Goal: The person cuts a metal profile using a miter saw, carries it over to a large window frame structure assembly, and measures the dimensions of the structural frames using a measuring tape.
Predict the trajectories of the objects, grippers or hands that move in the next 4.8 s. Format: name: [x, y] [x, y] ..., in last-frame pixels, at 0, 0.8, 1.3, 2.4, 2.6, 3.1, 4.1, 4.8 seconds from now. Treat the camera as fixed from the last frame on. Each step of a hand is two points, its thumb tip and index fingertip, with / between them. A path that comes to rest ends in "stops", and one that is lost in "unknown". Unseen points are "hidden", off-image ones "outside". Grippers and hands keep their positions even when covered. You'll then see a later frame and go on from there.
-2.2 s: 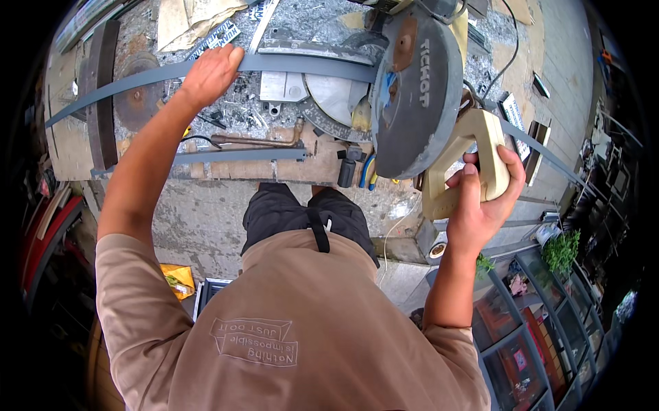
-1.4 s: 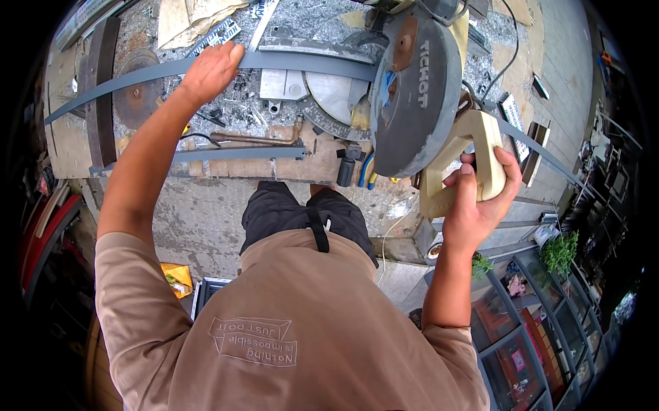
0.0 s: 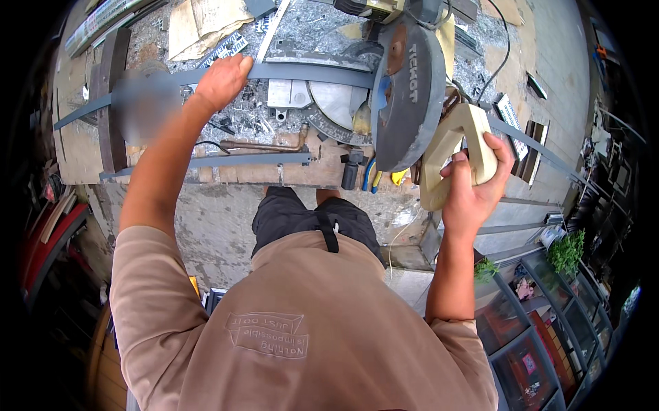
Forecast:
miter saw with cream handle: [412, 90] [405, 90] [401, 84] [395, 61] [424, 36] [437, 5] [435, 15] [435, 15]
gray metal profile strip: [216, 73] [216, 72] [222, 71] [231, 66] [236, 65] [215, 85] [204, 268] [176, 293]
left hand: [243, 76]/[244, 67] [242, 75]/[243, 68] [240, 80]/[242, 69] [235, 77]/[236, 65] [239, 76]/[240, 64] [227, 100]/[225, 84] [225, 263]/[211, 256] [181, 284]/[174, 283]
right hand: [462, 155]/[486, 136] [455, 160]/[478, 141] [446, 166]/[471, 150] [447, 143]/[472, 131] [516, 89]/[546, 85] [536, 55]/[565, 45] [353, 216]/[356, 216] [206, 125]/[197, 116]

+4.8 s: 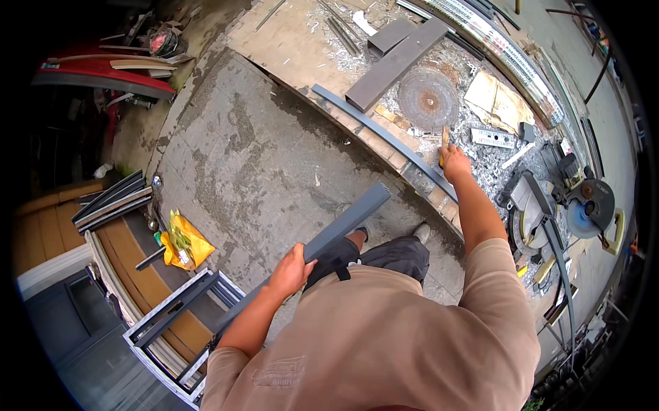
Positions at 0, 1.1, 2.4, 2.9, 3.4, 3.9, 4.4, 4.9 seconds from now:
gray metal profile strip: [293, 265] [174, 139] [182, 4] outside outside outside outside outside
yellow tape measure: [442, 159] [183, 77] outside outside outside outside outside hidden
left hand: [314, 262]/[302, 253] [182, 130]/[176, 132] [183, 9]/[182, 8] outside outside outside outside outside
right hand: [450, 162]/[442, 149] [186, 77]/[185, 78] outside outside outside outside outside unknown

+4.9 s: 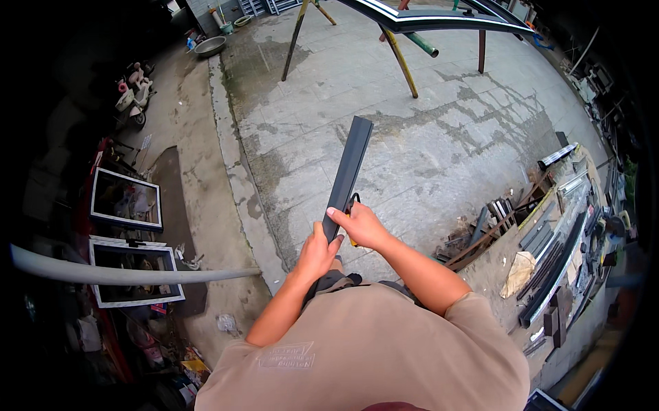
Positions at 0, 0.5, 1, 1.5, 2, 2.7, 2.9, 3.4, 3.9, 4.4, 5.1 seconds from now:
gray metal profile strip: [327, 234] [307, 139] [305, 99] [296, 71] [278, 45] [279, 5] [279, 2] outside [254, 4] [262, 20] outside
yellow tape measure: [353, 241] [329, 142] [324, 98] [312, 68] [296, 46] [281, 21] [277, 18] [268, 10] outside [293, 2] outside
left hand: [340, 237]/[324, 231] [319, 147]/[306, 142] [314, 104]/[303, 102] [303, 75]/[294, 77] [286, 45]/[281, 44] outside outside outside [257, 4]/[257, 4] [266, 19]/[265, 20] outside
right hand: [330, 212]/[336, 218] [310, 117]/[317, 129] [307, 81]/[311, 92] [299, 56]/[304, 66] [291, 37]/[294, 43] [272, 23]/[276, 21] [268, 17]/[272, 16] [261, 11]/[267, 11] outside outside/[294, 2] outside

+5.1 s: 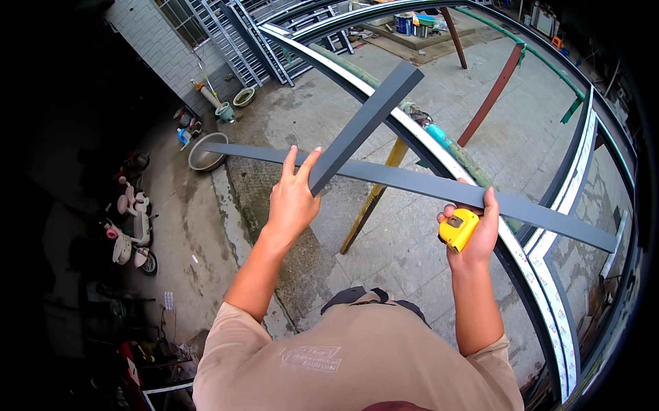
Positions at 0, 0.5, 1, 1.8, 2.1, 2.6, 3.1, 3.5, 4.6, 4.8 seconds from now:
gray metal profile strip: [312, 185] [335, 88] [343, 65] [352, 69] [349, 68] [343, 67] stops
gray metal profile strip: [412, 182] [400, 119] [393, 94] [396, 99] [393, 99] [434, 135] [435, 146] [432, 147] [421, 133] [424, 136]
yellow tape measure: [458, 228] [457, 198] [481, 192] [472, 182] [468, 184] hidden hidden hidden [508, 203] [505, 199]
left hand: [318, 190]/[316, 152] [343, 93]/[343, 76] [353, 74]/[360, 61] [361, 80]/[364, 67] [356, 78]/[360, 65] [346, 78]/[351, 71] stops
right hand: [491, 189]/[460, 182] [492, 160]/[465, 155] [508, 166]/[494, 169] [493, 158]/[477, 160] [490, 159]/[473, 162] [453, 143]/[464, 149] [464, 175]/[474, 184] [459, 170]/[468, 179] [473, 197]/[471, 201] [471, 197]/[470, 205]

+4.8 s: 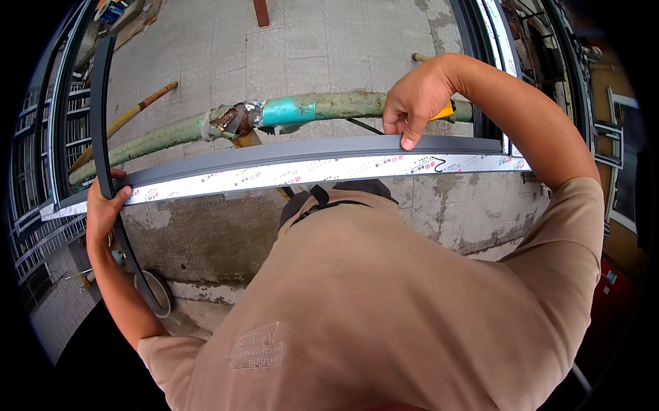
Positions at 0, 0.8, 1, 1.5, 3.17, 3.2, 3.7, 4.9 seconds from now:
gray metal profile strip: [107, 191] [124, 195] [126, 198] [123, 198] [496, 242] [498, 241] [547, 227] [526, 154]
gray metal profile strip: [278, 153] [201, 162] [202, 160] [182, 156] [359, 157] [359, 157] [359, 157] hidden
yellow tape measure: [443, 110] hidden hidden hidden [519, 262] [522, 260] [556, 244] hidden
left hand: [127, 191]/[120, 178] [145, 202]/[124, 171] [148, 204]/[126, 173] [141, 199]/[120, 173] [496, 254]/[500, 238] [499, 251]/[502, 236] [542, 236]/[543, 220] [535, 153]/[522, 156]
right hand: [408, 154]/[402, 144] [428, 157]/[421, 133] [429, 156]/[422, 130] [412, 148]/[405, 112] [521, 255]/[518, 243] [525, 251]/[520, 241] [564, 226]/[558, 228] [545, 192]/[544, 194]

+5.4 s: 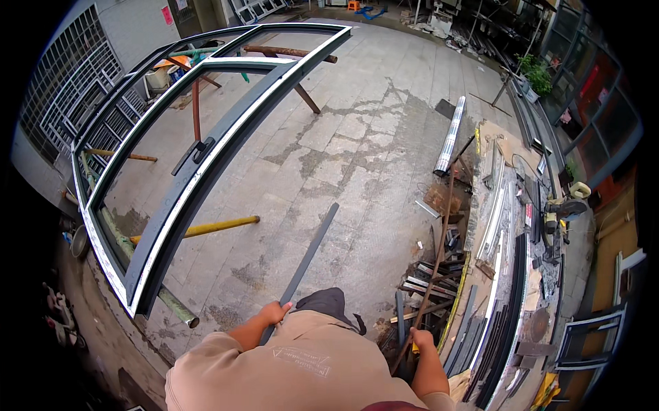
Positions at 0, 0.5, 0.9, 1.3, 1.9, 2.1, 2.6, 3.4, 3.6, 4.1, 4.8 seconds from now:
gray metal profile strip: [278, 309] [318, 246] [338, 177] [359, 152] [363, 99] [366, 93] [366, 85] [332, 56] [327, 47] [293, 28] [242, 17]
yellow tape measure: [415, 347] [439, 313] [453, 230] [456, 169] [441, 113] [436, 100] [425, 73] [373, 45] [361, 41] hidden hidden
left hand: [292, 306]/[279, 315] [325, 237]/[314, 254] [350, 173]/[335, 184] [370, 147]/[355, 157] [372, 96]/[360, 102] [374, 90]/[363, 96] [371, 80]/[365, 89] [333, 51]/[333, 60] [326, 42]/[327, 50] [296, 28]/[297, 36] [257, 16]/[252, 17]
right hand: [412, 329]/[412, 339] [423, 295]/[427, 299] [434, 244]/[434, 248] [445, 157]/[450, 165] [444, 139]/[447, 145] [441, 130]/[443, 135] [418, 68]/[423, 73] [382, 55]/[385, 59] [354, 41]/[356, 43] [292, 21]/[286, 21] [233, 16]/[233, 17]

